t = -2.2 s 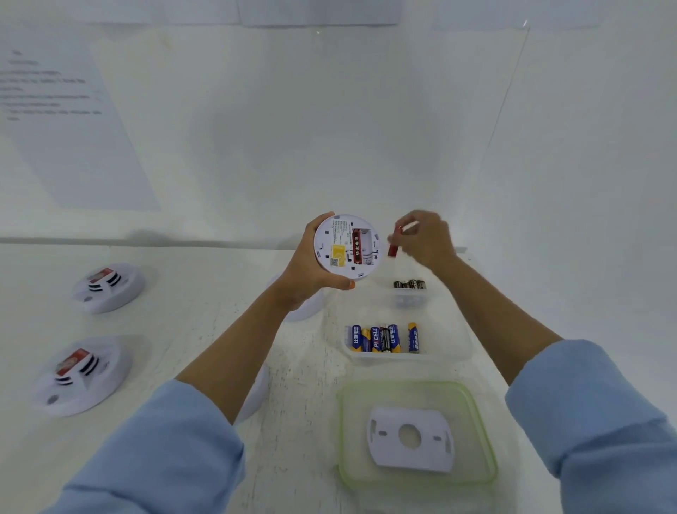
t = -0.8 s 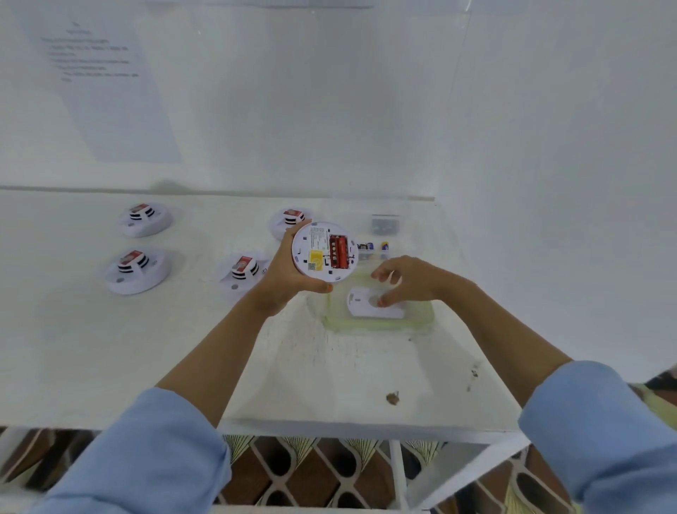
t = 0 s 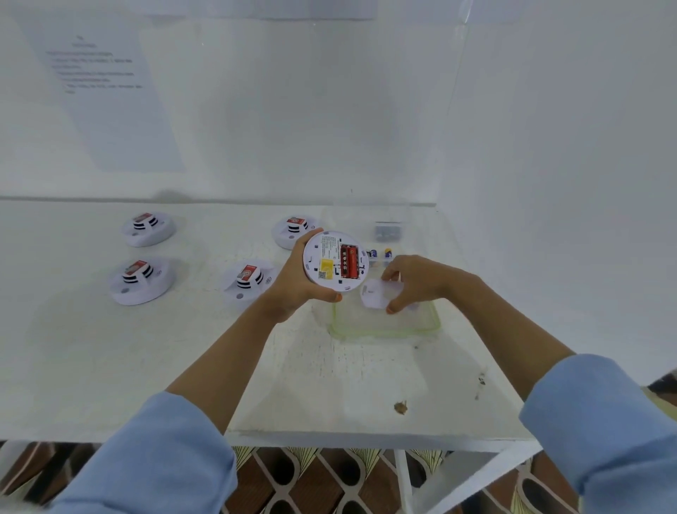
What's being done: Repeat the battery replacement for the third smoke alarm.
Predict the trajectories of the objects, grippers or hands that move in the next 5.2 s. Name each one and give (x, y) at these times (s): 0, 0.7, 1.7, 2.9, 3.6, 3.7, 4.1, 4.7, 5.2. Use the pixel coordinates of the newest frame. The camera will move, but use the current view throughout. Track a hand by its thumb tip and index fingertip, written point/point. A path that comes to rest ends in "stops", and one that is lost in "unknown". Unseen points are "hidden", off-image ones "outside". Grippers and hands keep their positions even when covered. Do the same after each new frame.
white round smoke alarm: (335, 261) (337, 222) (341, 207) (241, 203) (219, 215) stops
white mounting plate: (387, 295) (340, 218) (343, 205) hidden hidden hidden hidden hidden hidden
left hand: (341, 303)/(331, 237) (344, 257)/(336, 199) (349, 239)/(337, 190) (230, 216)/(224, 186) (211, 226)/(214, 199) stops
right hand: (386, 309)/(382, 278) (339, 236)/(332, 199) (343, 219)/(339, 191) (250, 206)/(257, 183) (210, 231)/(231, 200) (212, 232)/(229, 203) (215, 234)/(235, 205) (216, 233)/(228, 206) (222, 232)/(228, 207)

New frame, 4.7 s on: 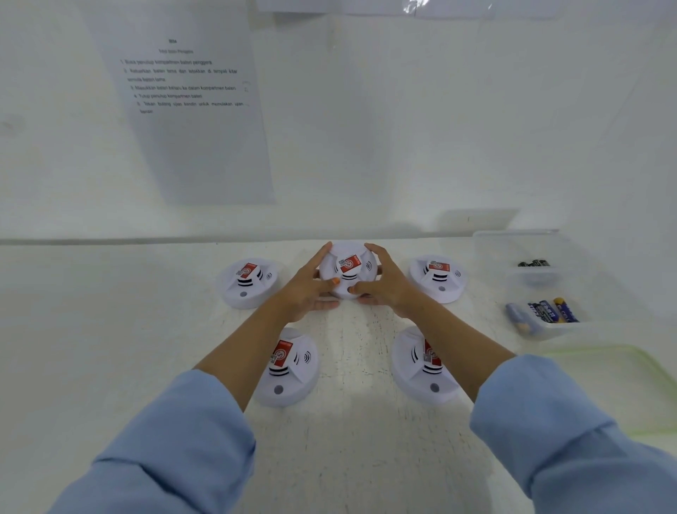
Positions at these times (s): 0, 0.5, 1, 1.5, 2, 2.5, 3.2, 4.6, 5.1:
left hand: (343, 279)/(334, 246) (342, 281)/(337, 249) (342, 284)/(340, 252) (342, 284)/(341, 251) (342, 284)/(340, 252) (342, 285)/(341, 253) (343, 284)/(341, 252) (340, 284)/(341, 259) (325, 282)/(319, 262)
right hand: (350, 289)/(357, 252) (358, 287)/(356, 253) (361, 289)/(358, 256) (361, 288)/(359, 256) (360, 288)/(358, 256) (361, 287)/(359, 256) (360, 288)/(359, 256) (364, 291)/(362, 263) (362, 277)/(368, 245)

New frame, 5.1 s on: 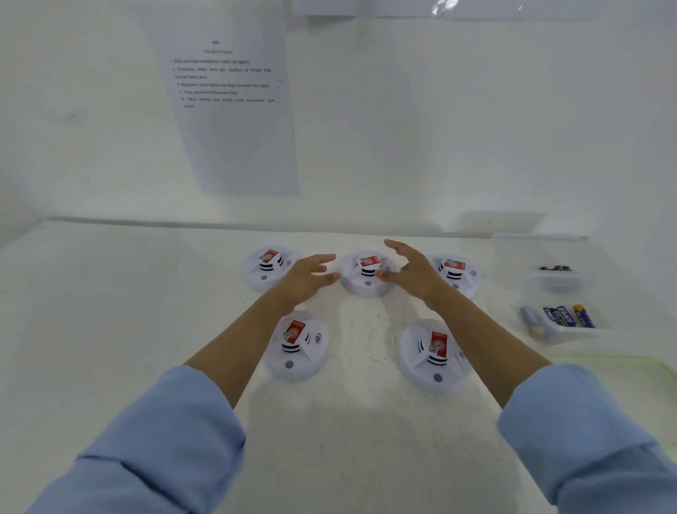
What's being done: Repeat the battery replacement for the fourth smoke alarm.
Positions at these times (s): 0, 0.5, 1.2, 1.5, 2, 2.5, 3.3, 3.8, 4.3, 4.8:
white round smoke alarm: (294, 346) (294, 346) (299, 333) (349, 303) (545, 301) (611, 276) (615, 276) (608, 273) (606, 277) (601, 276)
white mounting plate: hidden hidden hidden hidden hidden hidden (620, 275) (612, 271) (608, 276) (606, 273)
left hand: (339, 273)/(335, 254) (292, 333)/(290, 303) (286, 380)/(293, 305) (344, 352)/(336, 273) (553, 351)/(517, 256) (645, 334)/(592, 250) (637, 323)/(595, 240) (628, 321)/(584, 239) (631, 320)/(589, 244) (622, 321)/(584, 243)
right hand: (375, 270)/(383, 241) (308, 342)/(324, 293) (300, 366)/(320, 306) (347, 343)/(363, 280) (553, 344)/(542, 271) (645, 286)/(608, 253) (616, 296)/(621, 238) (616, 297)/(608, 242) (607, 301)/(595, 247) (610, 303)/(593, 245)

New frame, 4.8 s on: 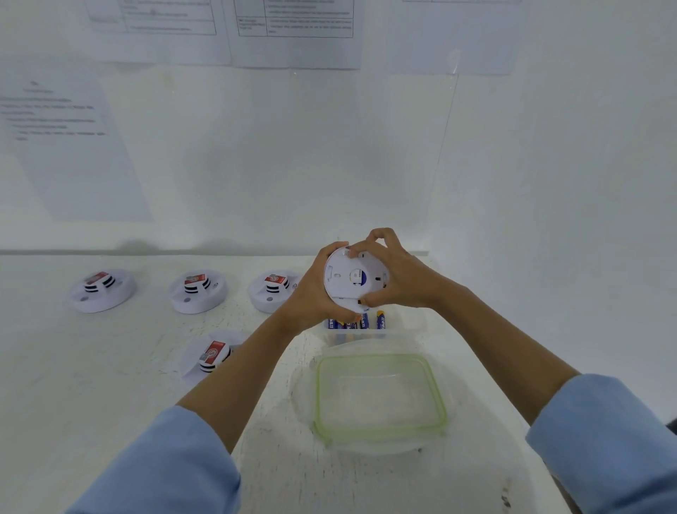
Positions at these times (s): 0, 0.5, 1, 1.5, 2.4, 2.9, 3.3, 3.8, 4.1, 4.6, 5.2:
white round smoke alarm: (357, 279) (353, 275) (354, 277) (352, 276) (304, 320) (308, 337) (337, 290) (334, 270) (330, 266) (330, 262) (325, 263)
white mounting plate: (358, 277) (355, 274) (356, 275) (356, 274) (378, 381) (377, 401) stops
blue and yellow battery: hidden hidden hidden hidden (315, 320) (321, 337) (350, 291) (345, 268) (341, 266) (344, 265) (396, 311)
blue and yellow battery: hidden hidden hidden hidden (326, 320) (334, 337) (360, 290) (355, 267) (350, 264) (352, 264) (342, 264)
left hand: (365, 318)/(350, 251) (361, 315)/(348, 248) (355, 318)/(346, 250) (354, 317)/(345, 250) (314, 374)/(296, 290) (316, 396)/(305, 305) (342, 341)/(332, 262) (338, 313)/(331, 246) (334, 309)/(328, 245) (336, 302)/(330, 242) (330, 301)/(320, 239)
right hand: (360, 303)/(349, 252) (359, 304)/(355, 256) (363, 302)/(348, 251) (359, 300)/(353, 253) (395, 410)/(379, 360) (348, 349)/(342, 317) (348, 308)/(343, 276) (349, 281)/(343, 262) (343, 280)/(340, 268) (342, 281)/(338, 266) (401, 328)/(390, 307)

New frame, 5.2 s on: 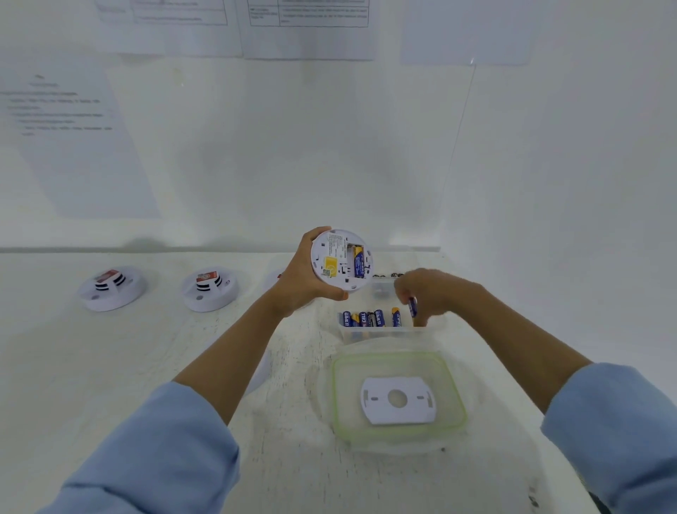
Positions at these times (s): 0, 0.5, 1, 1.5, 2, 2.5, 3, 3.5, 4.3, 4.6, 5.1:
white round smoke alarm: (342, 260) (349, 261) (355, 263) (356, 257) (346, 256) (339, 243) (341, 241) (341, 242) (349, 250) (347, 246) (340, 245)
blue and yellow battery: (413, 307) (415, 322) stops
blue and yellow battery: (359, 261) (367, 263) (374, 264) (376, 258) (408, 293) (399, 321) stops
black and red battery: hidden hidden hidden hidden hidden hidden (380, 276) (381, 256) (360, 250) (358, 246) (350, 245)
left hand: (348, 299)/(336, 235) (357, 301)/(343, 235) (365, 302)/(349, 236) (364, 299)/(349, 234) (354, 296)/(336, 232) (348, 279)/(330, 221) (350, 275)/(333, 222) (349, 276)/(333, 222) (356, 290)/(346, 227) (353, 286)/(343, 224) (346, 285)/(335, 224)
right hand: (419, 324)/(406, 303) (360, 261)/(365, 248) (361, 266)/(375, 251) (366, 252)/(381, 241) (404, 285)/(408, 283) (385, 270)/(382, 256) (379, 278)/(379, 278) (375, 261)/(382, 256) (364, 256)/(359, 239) (363, 259)/(355, 227) (375, 241)/(371, 227)

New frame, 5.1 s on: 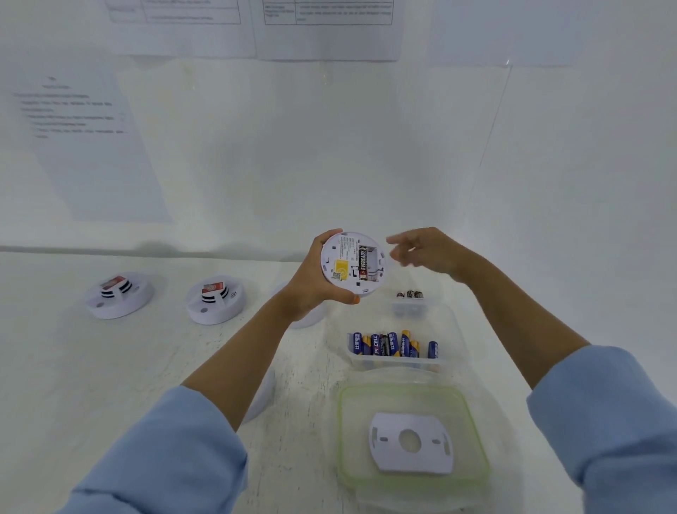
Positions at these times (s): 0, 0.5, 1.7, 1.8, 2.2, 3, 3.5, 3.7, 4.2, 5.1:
white round smoke alarm: (352, 263) (352, 260) (347, 286) (344, 294) (336, 372) (338, 385) (336, 379) (331, 372) (362, 342) (368, 307)
white mounting plate: (410, 442) (410, 442) (410, 442) (410, 442) (410, 442) (411, 432) (411, 421) (433, 372) (364, 344) (371, 304)
black and red battery: (363, 263) (362, 259) (360, 284) (358, 294) (349, 372) (350, 385) (350, 379) (343, 372) hidden hidden
black and red battery: hidden (398, 294) (371, 284) (368, 294) (361, 374) (362, 387) (362, 381) (355, 374) hidden hidden
left hand: (358, 307)/(348, 239) (356, 300)/(347, 238) (354, 338)/(341, 256) (353, 354)/(339, 265) (344, 447)/(327, 333) (346, 459)/(328, 343) (340, 442)/(328, 339) (336, 441)/(326, 332) (369, 402)/(363, 308) (375, 354)/(367, 272)
right hand: (391, 258)/(387, 242) (394, 295)/(401, 293) (373, 280)/(367, 267) (373, 290)/(365, 271) (406, 448)/(400, 396) (403, 451)/(391, 406) (404, 449)/(405, 395) (424, 396)/(432, 350) (355, 376)/(357, 311) (364, 328)/(359, 276)

